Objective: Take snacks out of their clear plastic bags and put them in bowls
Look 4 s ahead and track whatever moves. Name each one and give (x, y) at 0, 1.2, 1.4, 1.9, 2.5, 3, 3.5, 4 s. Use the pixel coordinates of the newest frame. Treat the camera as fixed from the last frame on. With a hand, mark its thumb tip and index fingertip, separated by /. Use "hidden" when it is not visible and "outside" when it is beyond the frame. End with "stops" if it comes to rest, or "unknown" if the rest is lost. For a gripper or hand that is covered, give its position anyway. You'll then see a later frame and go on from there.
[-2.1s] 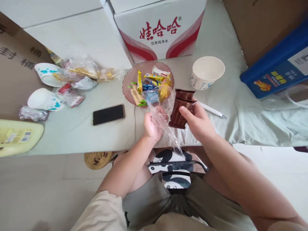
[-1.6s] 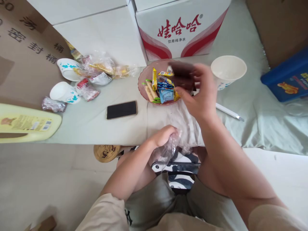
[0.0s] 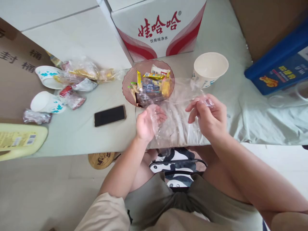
clear plastic wrap: (174, 112) (168, 109) (168, 110) (163, 107) (165, 109) (168, 132) (161, 131) (161, 118)
left hand: (145, 106)/(157, 111) (142, 108)/(135, 105) (136, 109)/(135, 108) (137, 110)/(133, 103) (131, 117)/(129, 121) (143, 111)/(141, 114) (139, 109)/(148, 111) (162, 119)/(160, 115)
right hand: (194, 100)/(190, 109) (197, 93)/(201, 87) (200, 93)/(205, 86) (189, 105)/(187, 94) (199, 99)/(208, 110) (202, 94)/(200, 99) (166, 129)/(172, 128) (170, 118)/(171, 116)

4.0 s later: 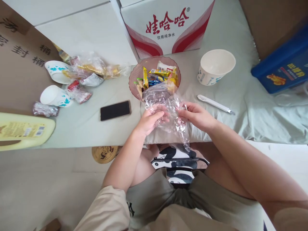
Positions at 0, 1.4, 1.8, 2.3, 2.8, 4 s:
clear plastic wrap: (166, 112) (171, 116) (171, 118) (173, 109) (172, 107) (190, 111)
left hand: (167, 113)/(165, 110) (160, 110)/(155, 113) (162, 114)/(155, 111) (165, 118)/(163, 104) (165, 108)/(163, 111) (180, 111)/(175, 105)
right hand: (175, 112)/(176, 111) (182, 109)/(186, 116) (179, 114)/(184, 107) (180, 110)/(185, 91) (180, 105)/(182, 106) (199, 109)/(204, 100)

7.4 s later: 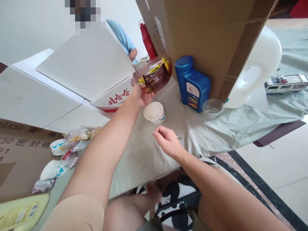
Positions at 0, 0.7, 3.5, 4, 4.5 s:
brown snack packets: (140, 92) (162, 80) hidden hidden hidden
pink translucent snack bowl: (139, 86) (157, 78) hidden hidden hidden
right hand: (153, 134)/(155, 139) (155, 129)/(157, 134) (63, 159)/(68, 154) unknown

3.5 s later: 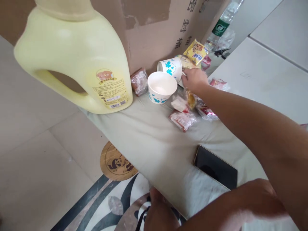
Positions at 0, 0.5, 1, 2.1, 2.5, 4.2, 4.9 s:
white square bowl: (185, 66) hidden hidden outside stops
yellow cookie packets: (196, 52) hidden hidden outside outside outside outside
clear plastic wrap: (196, 52) hidden hidden outside outside outside outside

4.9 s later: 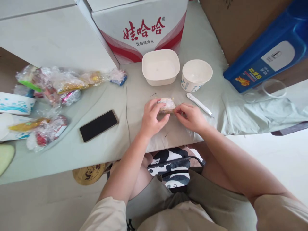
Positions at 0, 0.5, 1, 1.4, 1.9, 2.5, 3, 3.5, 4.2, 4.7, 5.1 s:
yellow cookie packets: (167, 107) (166, 111) (162, 111) (165, 114) (163, 114) (164, 116) (164, 115) (164, 116) (166, 116) (162, 119) (174, 104)
clear plastic wrap: (167, 105) (164, 110) (154, 106) (158, 109) (156, 110) (158, 110) (158, 110) (159, 111) (159, 111) (160, 119) (173, 102)
left hand: (167, 114)/(165, 106) (163, 110)/(162, 112) (144, 98)/(144, 105) (158, 104)/(155, 103) (154, 101)/(153, 103) (159, 103)/(158, 105) (158, 102)/(156, 105) (158, 103)/(157, 105) (155, 101)/(153, 104) (155, 99)/(154, 105) (173, 113)/(163, 110)
right hand: (177, 114)/(175, 115) (174, 113)/(172, 112) (174, 115)/(168, 108) (174, 115)/(167, 110) (169, 118)/(164, 118) (170, 118)/(163, 114) (172, 116)/(169, 118) (176, 121)/(174, 122) (177, 119)/(172, 113) (165, 125)/(165, 109) (172, 108)/(178, 101)

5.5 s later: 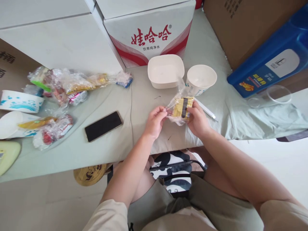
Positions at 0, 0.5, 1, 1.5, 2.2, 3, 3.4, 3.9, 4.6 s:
yellow cookie packets: (183, 108) (179, 110) (182, 110) (186, 107) (193, 105) (198, 107) (199, 108) (181, 115) (191, 107)
clear plastic wrap: (179, 105) (176, 107) (171, 108) (172, 107) (182, 107) (174, 111) (172, 112) (158, 115) (158, 108)
left hand: (168, 112)/(163, 115) (172, 112)/(165, 114) (152, 100)/(152, 107) (166, 120)/(166, 113) (164, 121)/(165, 114) (157, 118)/(155, 110) (151, 115)/(147, 107) (136, 106)/(129, 105) (129, 107)/(121, 103)
right hand: (185, 107)/(183, 103) (175, 114)/(178, 105) (182, 107)/(181, 104) (185, 106)/(186, 101) (203, 98)/(192, 100) (204, 99)/(190, 100) (210, 94)/(188, 99) (184, 113)/(179, 104) (196, 96)/(184, 100)

